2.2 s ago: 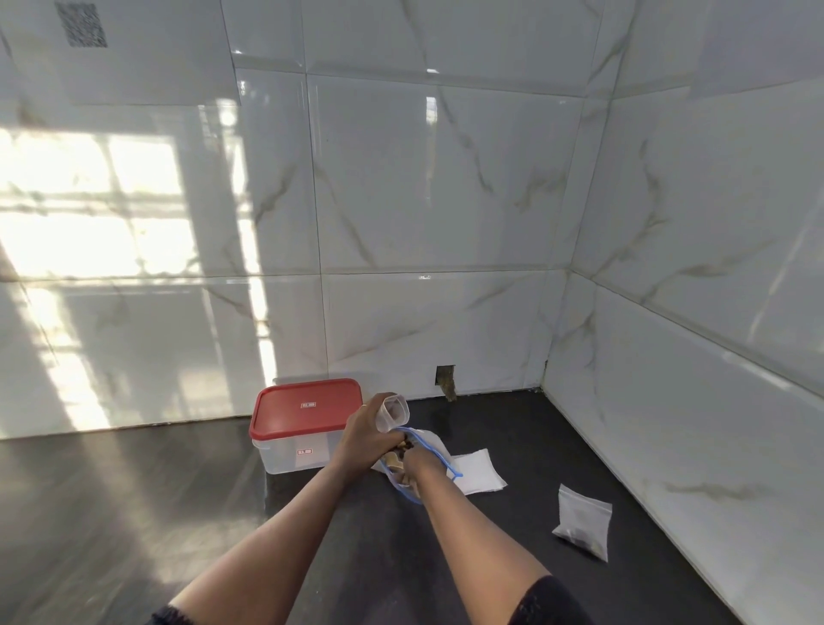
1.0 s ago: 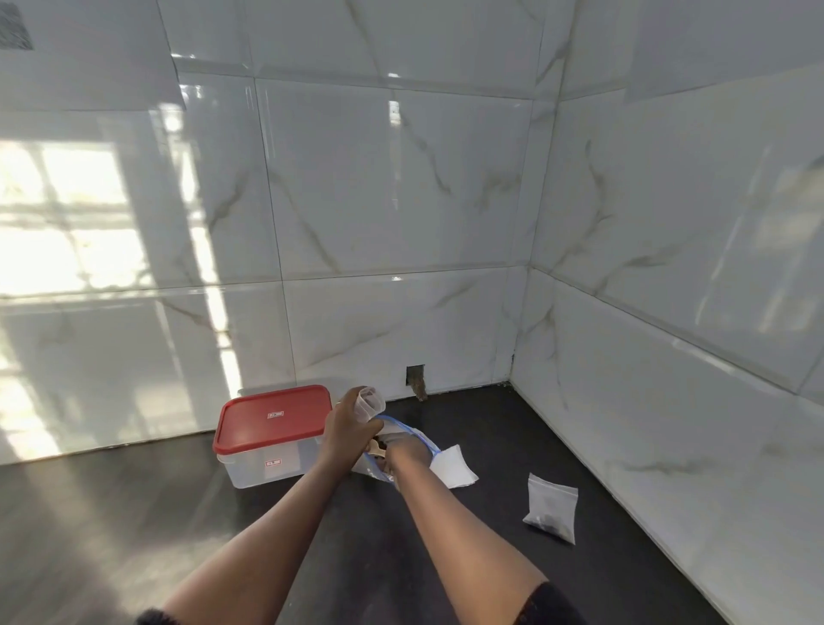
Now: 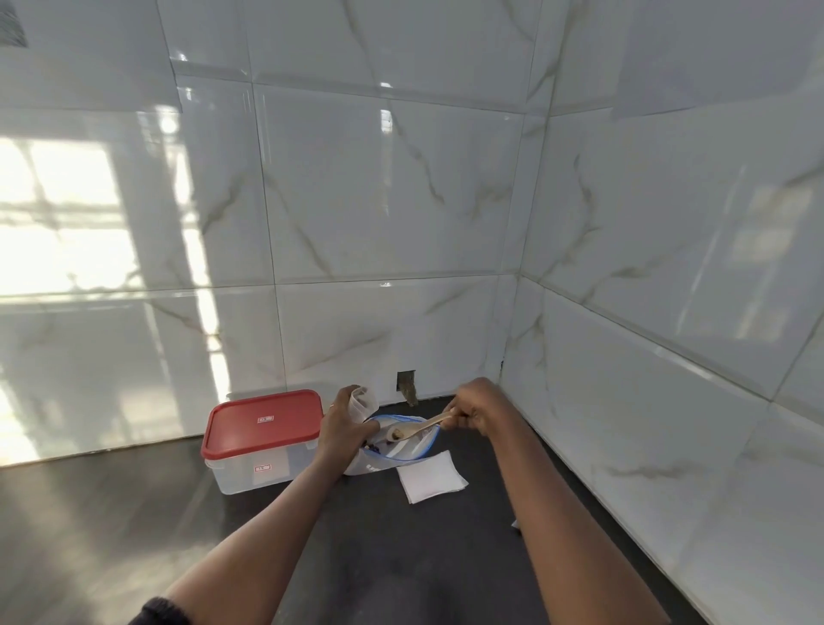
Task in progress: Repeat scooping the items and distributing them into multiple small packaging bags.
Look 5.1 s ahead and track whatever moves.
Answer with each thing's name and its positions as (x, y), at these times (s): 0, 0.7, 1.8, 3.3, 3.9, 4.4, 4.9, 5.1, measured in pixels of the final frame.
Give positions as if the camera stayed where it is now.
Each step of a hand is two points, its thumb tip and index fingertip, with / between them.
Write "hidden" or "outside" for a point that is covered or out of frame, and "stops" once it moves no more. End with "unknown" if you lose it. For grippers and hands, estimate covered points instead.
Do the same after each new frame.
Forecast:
wooden spoon: (420, 427) (384, 388) hidden hidden (370, 464) (374, 473) (383, 469) (392, 459)
large clear bag with blue zipper: (395, 442) (398, 445) (398, 446) (385, 460) (394, 456) (398, 460) (399, 456) (393, 454)
small clear zip bag: (362, 405) (363, 409) (365, 417) (349, 420) (363, 416) (379, 416) (379, 415) (376, 409)
left hand: (378, 426)/(365, 390) (378, 430)/(362, 394) (380, 434)/(367, 401) (365, 438)/(351, 404) (372, 437)/(362, 402) (386, 439)/(379, 403) (389, 436)/(378, 402) (389, 429)/(376, 395)
right hand: (466, 409)/(448, 417) (416, 374)/(402, 371) (386, 447)/(385, 447) (370, 461)/(357, 462) (377, 447)/(369, 452) (392, 453)/(400, 449) (412, 452)/(410, 449) (419, 449)/(423, 441)

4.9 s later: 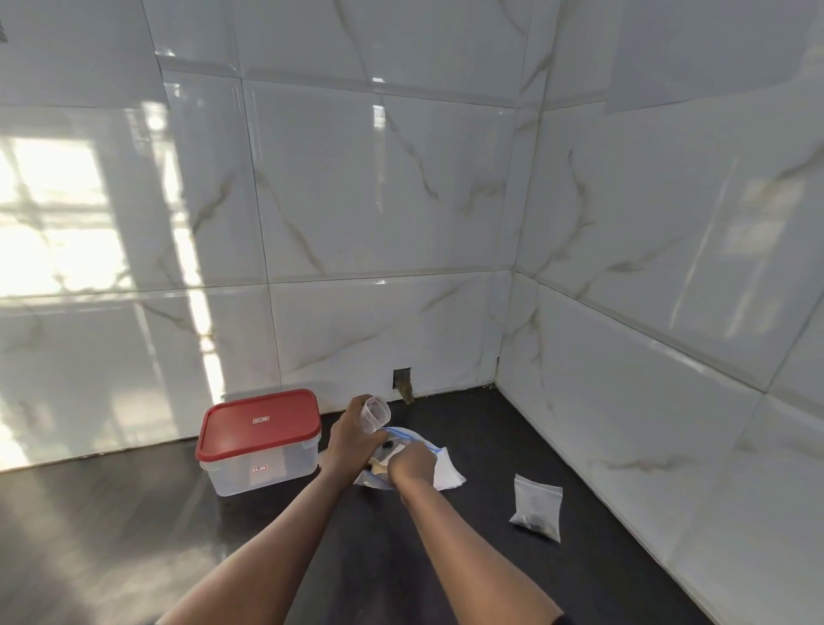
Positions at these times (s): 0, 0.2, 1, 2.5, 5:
wooden spoon: (380, 468) (389, 457) (409, 452) (398, 394) hidden
small clear zip bag: (375, 414) (372, 407) (372, 412) (369, 417) (347, 418)
left hand: (385, 434)/(374, 400) (386, 427)/(372, 394) (388, 432)/(372, 400) (391, 436)/(367, 403) (366, 438)/(356, 407)
right hand: (409, 450)/(407, 447) (415, 446)/(419, 439) (431, 443)/(431, 443) (429, 381)/(422, 377) unknown

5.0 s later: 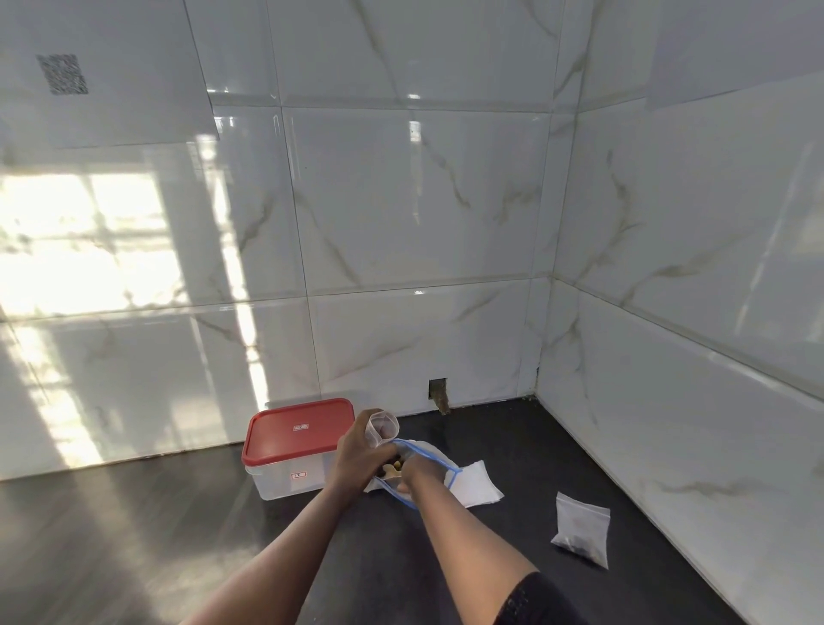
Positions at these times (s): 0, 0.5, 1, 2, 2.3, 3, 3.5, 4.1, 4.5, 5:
wooden spoon: hidden (391, 480) (403, 477) (453, 450) (450, 419) (427, 407) (403, 470) (371, 495) (379, 494) (387, 476)
large clear bag with blue zipper: (417, 466) (421, 469) (425, 470) (429, 463) (433, 466) (434, 467) (405, 474) (408, 475) stops
small clear zip bag: (381, 428) (388, 431) (395, 430) (394, 420) (399, 427) (397, 431) (379, 436) (363, 449) (369, 449) (373, 441)
left hand: (400, 448)/(390, 417) (400, 453)/(394, 419) (410, 449)/(399, 417) (411, 437)/(396, 402) (417, 447)/(402, 411) (417, 448)/(398, 414) (400, 453)/(390, 425) (394, 464)/(378, 439) (393, 472)/(384, 438) (399, 459)/(388, 432)

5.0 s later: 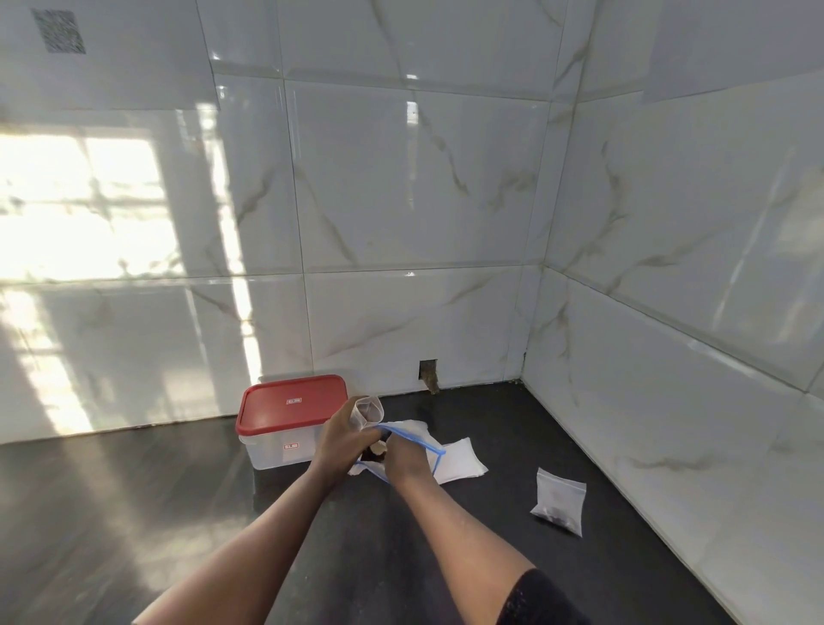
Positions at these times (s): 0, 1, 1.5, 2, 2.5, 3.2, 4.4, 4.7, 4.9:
wooden spoon: (379, 447) (390, 450) (387, 455) (383, 460) (394, 459) (431, 442) (437, 392) (459, 441) (432, 449)
large clear bag with blue zipper: (404, 445) (417, 448) (417, 452) (409, 451) (420, 448) (424, 438) (431, 440) (429, 440) (424, 445)
small clear zip bag: (367, 412) (381, 415) (384, 414) (377, 412) (389, 413) (392, 399) (402, 407) (406, 408) (411, 413)
left hand: (392, 429)/(381, 404) (397, 434)/(395, 406) (401, 436)/(397, 407) (394, 434)/(392, 405) (406, 434)/(400, 407) (413, 416)/(395, 386) (421, 426)/(399, 391) (421, 427)/(404, 393) (423, 436)/(415, 398)

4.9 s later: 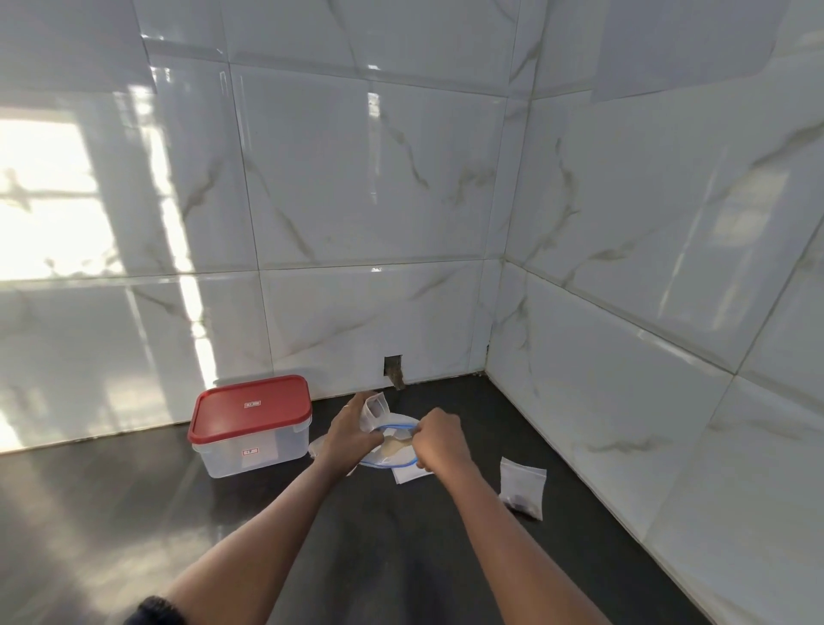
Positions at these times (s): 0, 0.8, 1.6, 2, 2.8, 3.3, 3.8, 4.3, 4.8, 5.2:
wooden spoon: (397, 446) (404, 504) stops
large clear bag with blue zipper: (388, 443) (368, 469) stops
small clear zip bag: (375, 411) (400, 406) (425, 412) (428, 414) (459, 420) (510, 455) (524, 492) (525, 486) stops
left hand: (387, 433)/(379, 396) (391, 378)/(402, 394) (405, 388)/(413, 391) (415, 392)/(419, 394) (454, 400)/(456, 399) (498, 434)/(505, 438) (510, 470)/(509, 469) (511, 465)/(501, 460) (441, 444)/(437, 427) (404, 455)/(404, 430)
right hand: (420, 436)/(420, 426) (396, 425)/(407, 411) (448, 400)/(446, 391) (442, 399)/(443, 394) (463, 399)/(463, 395) (520, 442)/(515, 442) (539, 485)/(537, 487) (537, 479)/(541, 482) (455, 456)/(457, 454) (454, 456)/(455, 452)

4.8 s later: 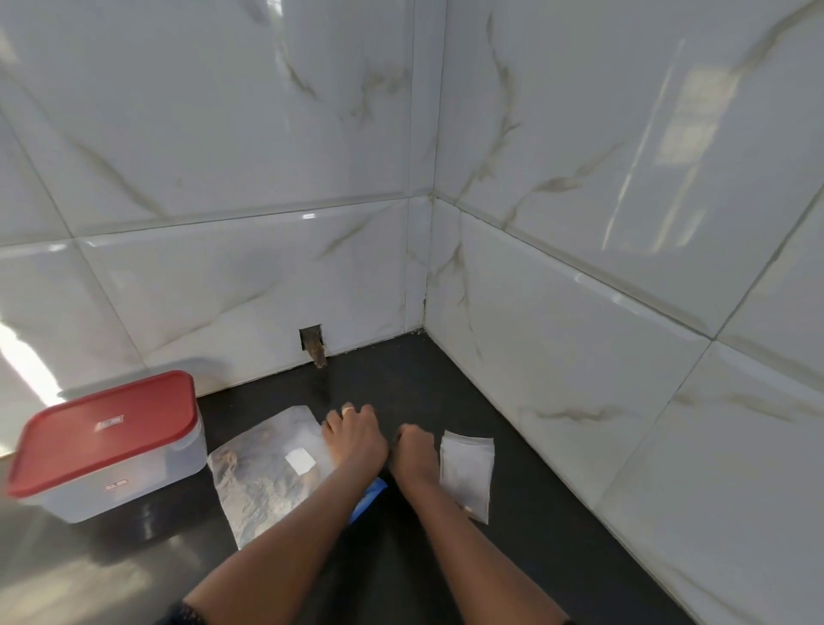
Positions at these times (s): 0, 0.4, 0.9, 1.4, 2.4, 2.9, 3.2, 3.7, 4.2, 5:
small clear zip bag: hidden (360, 439) (363, 409) (355, 416) (383, 436) (376, 426) (365, 424) (365, 435) (360, 444) (340, 443)
left hand: (373, 431)/(369, 410) (330, 450)/(329, 418) (365, 395)/(363, 415) (352, 402)/(360, 412) (367, 418)/(370, 438) (364, 424)/(364, 441) (371, 420)/(361, 447) (368, 415)/(355, 431) (382, 475)/(369, 411) (362, 468)/(346, 417)
right hand: (391, 442)/(394, 438) (390, 441)/(392, 434) (377, 421)/(376, 420) (356, 428)/(359, 427) (390, 414)/(381, 413) (401, 417)/(389, 416) (362, 428)/(365, 418) (377, 427)/(361, 410) (363, 457)/(361, 417) (347, 436)/(348, 416)

